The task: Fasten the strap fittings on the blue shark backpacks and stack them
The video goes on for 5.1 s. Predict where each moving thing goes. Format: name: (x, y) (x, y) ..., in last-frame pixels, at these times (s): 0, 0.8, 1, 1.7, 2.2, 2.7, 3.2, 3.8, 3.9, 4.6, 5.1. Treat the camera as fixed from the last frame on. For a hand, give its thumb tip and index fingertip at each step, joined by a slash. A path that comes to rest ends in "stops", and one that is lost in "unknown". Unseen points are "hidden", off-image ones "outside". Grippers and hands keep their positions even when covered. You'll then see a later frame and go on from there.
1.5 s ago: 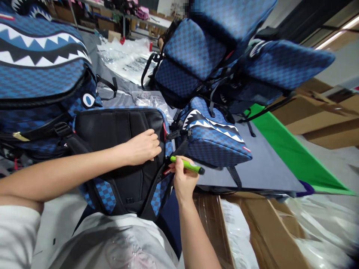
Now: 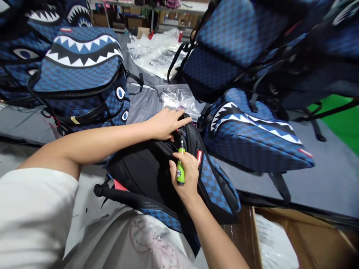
blue checkered shark backpack: (168, 179) (171, 175) (167, 174) (163, 169) (165, 168) (165, 167) (164, 167) (162, 168) stops
green-handled screwdriver: (181, 167) (196, 161) (193, 156) (192, 153) (192, 152) (190, 151) (188, 152) (189, 152) (188, 151) stops
right hand: (173, 162)/(172, 155) (185, 157)/(191, 146) (182, 151)/(178, 147) (182, 154)/(181, 149) (182, 152)/(178, 148) (181, 152)/(176, 146) (181, 151)/(176, 147) (179, 151)/(177, 147) stops

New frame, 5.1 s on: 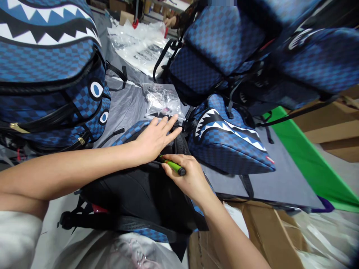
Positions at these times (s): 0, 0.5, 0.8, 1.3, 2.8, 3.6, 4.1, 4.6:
blue checkered shark backpack: (146, 183) (158, 187) (162, 190) (165, 189) (163, 185) (160, 183) stops
green-handled screwdriver: (174, 166) (165, 165) (166, 166) (165, 166) (165, 160) stops
left hand: (162, 148)/(181, 128) (144, 154)/(173, 118) (142, 147)/(173, 120) (141, 145)/(172, 121) (141, 142)/(160, 113) stops
right hand: (165, 164)/(162, 160) (157, 163)/(153, 155) (157, 164)/(154, 156) (157, 163)/(154, 155) (155, 157)/(152, 151) stops

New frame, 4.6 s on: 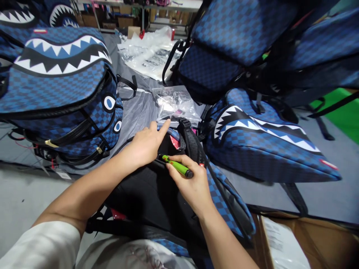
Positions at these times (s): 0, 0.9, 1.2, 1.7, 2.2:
blue checkered shark backpack: (173, 191) (169, 202) (167, 219) (165, 197) (157, 172)
green-handled screwdriver: (178, 166) (178, 176) (168, 191) (251, 140) hidden
left hand: (153, 147)/(168, 121) (149, 152)/(165, 125) (134, 165)/(152, 136) (133, 156)/(149, 129) (138, 148)/(152, 125)
right hand: (168, 164)/(166, 160) (166, 172)/(165, 169) (154, 187)/(153, 183) (226, 131)/(218, 123) (181, 137)/(185, 134)

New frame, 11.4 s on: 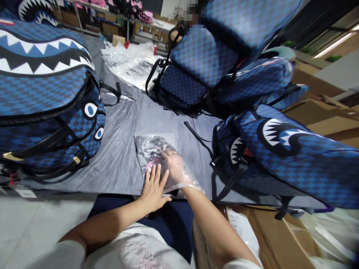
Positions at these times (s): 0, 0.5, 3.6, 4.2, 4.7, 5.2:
blue checkered shark backpack: (42, 86) (42, 86) (131, 182) (142, 185) (148, 196) (139, 195)
green-handled screwdriver: hidden hidden (231, 205) (186, 210) (177, 220) (164, 228)
clear plastic bag of fittings: (163, 164) (166, 168) (154, 104) stops
left hand: (171, 202)/(167, 171) (163, 195)/(170, 171) (119, 209)/(127, 208) (116, 214)/(128, 204) (190, 177)/(189, 167) (184, 200)/(176, 181)
right hand: (164, 161)/(160, 150) (168, 189)/(166, 174) (225, 195)/(225, 185) (177, 204)/(180, 191) (172, 208)/(180, 202) (160, 216)/(162, 213)

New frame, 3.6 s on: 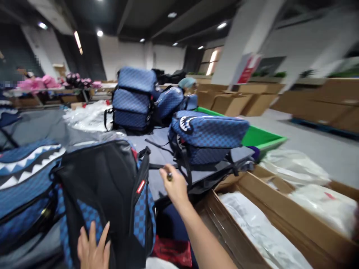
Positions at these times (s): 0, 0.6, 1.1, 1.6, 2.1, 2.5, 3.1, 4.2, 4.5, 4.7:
blue checkered shark backpack: (105, 202) (113, 197) (117, 200) (107, 200) (105, 199) (103, 198) (100, 193) (98, 193) stops
green-handled screwdriver: (168, 175) (153, 199) (152, 212) (144, 225) (141, 222) (142, 221) (152, 180) (149, 183) stops
left hand: (106, 241)/(108, 226) (104, 247)/(112, 228) (150, 174)/(148, 168) (146, 190)/(137, 181) (131, 173)/(124, 167) (130, 175)/(126, 165) (131, 186)/(130, 178) (130, 185)/(129, 182) stops
right hand: (161, 170)/(163, 165) (146, 199)/(144, 187) (148, 206)/(147, 195) (140, 219)/(137, 212) (138, 218)/(135, 212) (140, 216)/(136, 209) (141, 176)/(142, 181) (137, 179)/(139, 183) stops

